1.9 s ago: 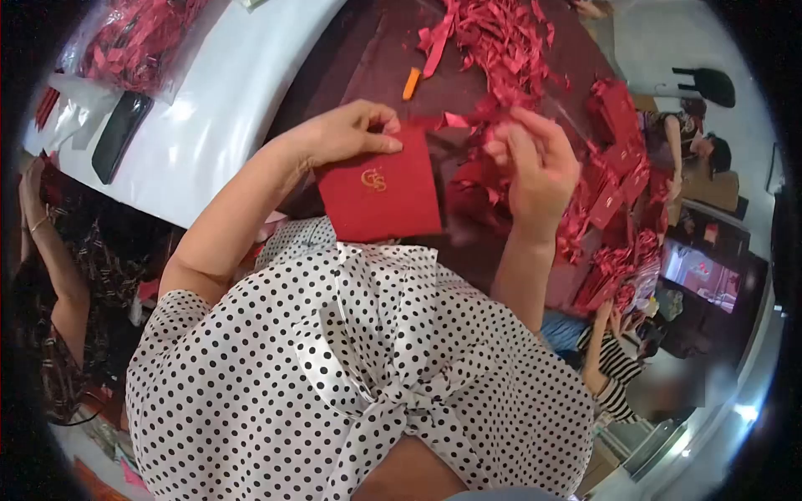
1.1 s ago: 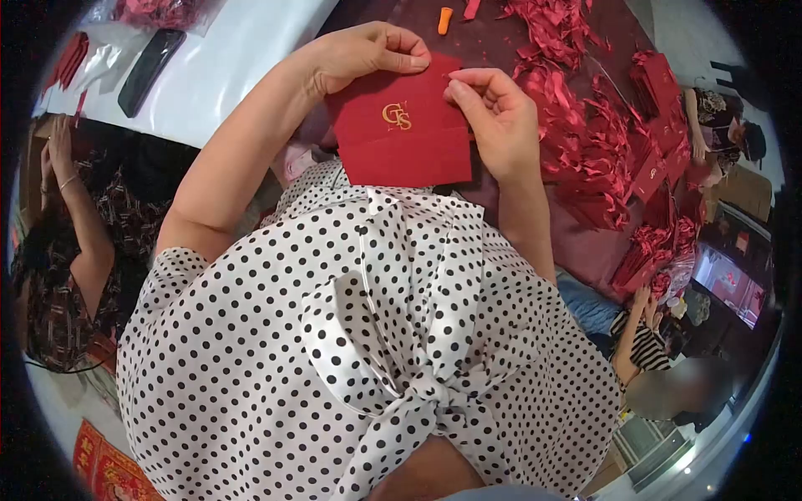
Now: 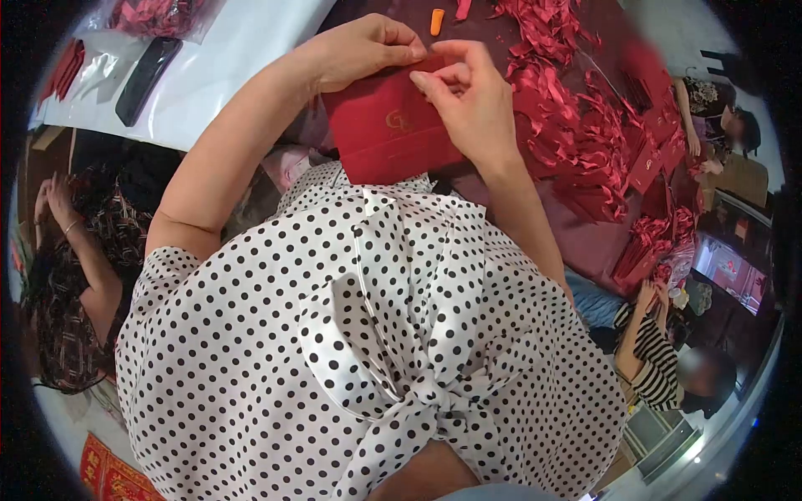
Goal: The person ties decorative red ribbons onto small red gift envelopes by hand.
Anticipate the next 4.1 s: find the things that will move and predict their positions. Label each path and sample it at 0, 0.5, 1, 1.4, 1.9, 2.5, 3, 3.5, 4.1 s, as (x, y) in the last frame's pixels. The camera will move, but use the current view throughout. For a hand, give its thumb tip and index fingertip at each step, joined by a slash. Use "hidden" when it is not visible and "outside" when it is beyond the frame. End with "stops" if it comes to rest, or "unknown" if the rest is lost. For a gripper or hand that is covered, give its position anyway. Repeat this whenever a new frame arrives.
red gift envelope with gold logo: (393, 125) (393, 126) (396, 124) (386, 106) (407, 130) (396, 130) (398, 132) (389, 138) (389, 153)
red satin ribbon: hidden (445, 66) (438, 78) (472, 89) (533, 134) (427, 85) (431, 81) (430, 70) (463, 87)
left hand: (426, 60)/(424, 71) (414, 74)/(414, 67) (397, 104)/(395, 76) (391, 52)/(364, 55) (409, 81)/(396, 89) (394, 75)/(399, 89) (389, 78)/(381, 87) (399, 97)/(382, 103) (394, 120)/(396, 119)
right hand: (424, 73)/(437, 68) (428, 102)/(446, 93) (438, 96)/(448, 100) (475, 103)/(484, 92) (559, 168)/(558, 140) (420, 108)/(422, 105) (416, 107)/(423, 102) (410, 105)/(418, 96) (426, 138)/(431, 128)

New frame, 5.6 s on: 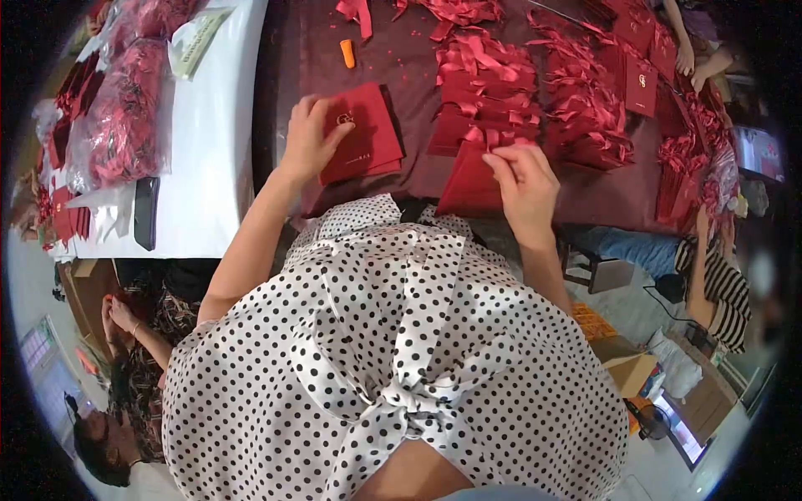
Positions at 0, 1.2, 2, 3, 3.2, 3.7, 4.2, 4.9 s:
red gift envelope with gold logo: (476, 179) (478, 146) stops
red gift envelope with gold logo: (360, 129) (345, 156) (345, 156) (318, 167) (324, 179) (341, 180) (344, 181) (350, 173)
red satin ribbon: (486, 138) (448, 140) (448, 140) hidden hidden hidden hidden hidden
red satin ribbon: (358, 15) outside (374, 139) hidden hidden hidden hidden (363, 104)
small orange tool: (347, 53) (281, 23) (312, 33) stops
left hand: (349, 125)/(335, 106) (342, 31)/(332, 20) (345, 167)/(341, 161) (306, 118)/(307, 118) (326, 130)/(326, 129) (343, 126)/(348, 132) (348, 126)/(349, 127) (350, 120)/(350, 122)
right hand: (492, 161)/(501, 158) (484, 176)/(501, 178) (378, 228)/(373, 220) (339, 116)/(332, 108) (351, 121)/(348, 115) (367, 133)/(371, 128) (368, 137)/(372, 130) (371, 132)/(379, 118)

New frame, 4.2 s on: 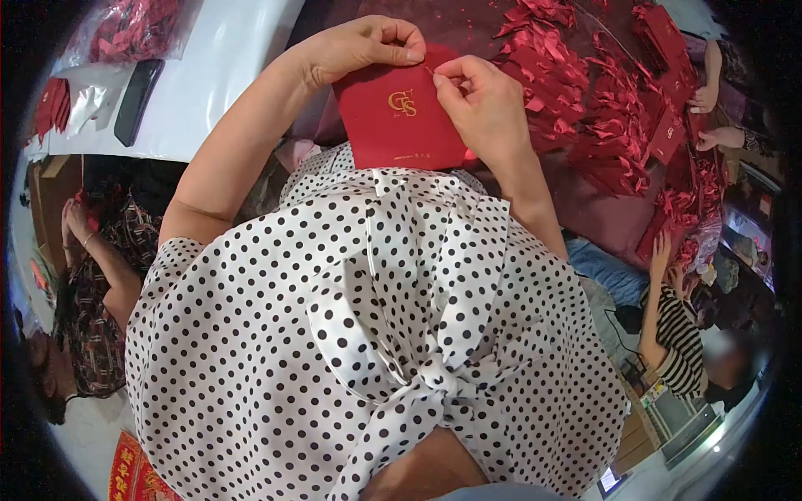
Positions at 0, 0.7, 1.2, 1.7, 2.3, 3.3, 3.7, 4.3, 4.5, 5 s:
red gift envelope with gold logo: (399, 113) (413, 106) (414, 104) (383, 99) (398, 110) (385, 126) (389, 128) (389, 105) (394, 96) (393, 110)
red satin ribbon: hidden (447, 44) (412, 36) (412, 33) (484, 68) (414, 52) (416, 54) (442, 29) (436, 19) (429, 45)
left hand: (421, 59)/(418, 61) (426, 54)/(424, 56) (370, 13)/(369, 19) (377, 61)/(366, 53) (386, 60)/(373, 68) (367, 58)/(373, 73) (379, 68)/(380, 71) (387, 73)/(376, 72) (389, 83)/(379, 76) (378, 89)/(378, 87)
right hand: (441, 77)/(445, 73) (449, 74)/(462, 63) (449, 95)/(466, 82) (446, 75)/(448, 67) (548, 94)/(547, 71) (386, 93)/(395, 91) (394, 95)/(401, 95) (387, 85)/(390, 86) (399, 83)/(409, 65) (385, 107)/(403, 88)

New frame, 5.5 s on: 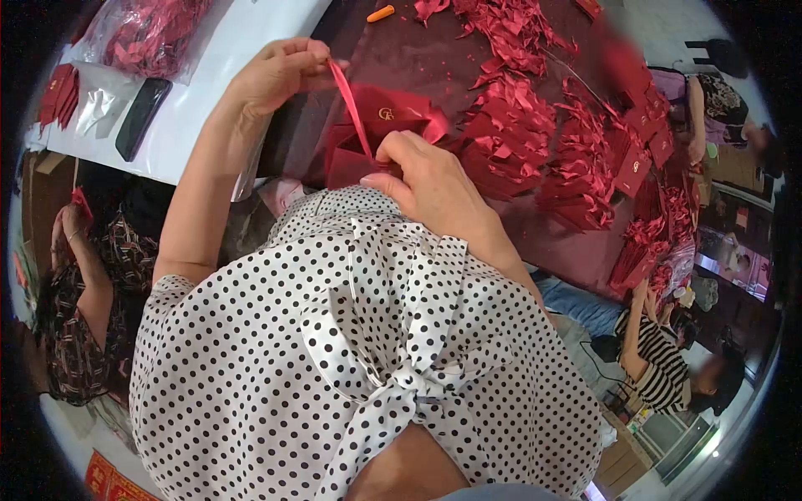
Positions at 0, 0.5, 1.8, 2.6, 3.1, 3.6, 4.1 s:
red gift envelope with gold logo: (370, 173) (354, 129) (486, 137) hidden hidden hidden hidden
red gift envelope with gold logo: (382, 123) hidden (353, 109) (321, 150) (341, 164) (349, 169) (355, 173)
red satin ribbon: (351, 106) (370, 63) hidden hidden hidden hidden hidden
red satin ribbon: (430, 9) (430, 9) (432, 16) (334, 95) (364, 97) (371, 97) (378, 97)
left hand: (328, 55)/(332, 59) (345, 70)/(356, 70) (317, 74)/(317, 81) (329, 110)/(336, 99) (346, 117)/(352, 117) (374, 123)/(367, 124) (365, 122)/(373, 120)
right hand: (368, 180)/(392, 160) (410, 35)/(368, 55) (421, 37)/(420, 31) (358, 105)/(354, 98) (374, 123)/(373, 120) (383, 124)/(388, 113) (370, 131)/(378, 113)

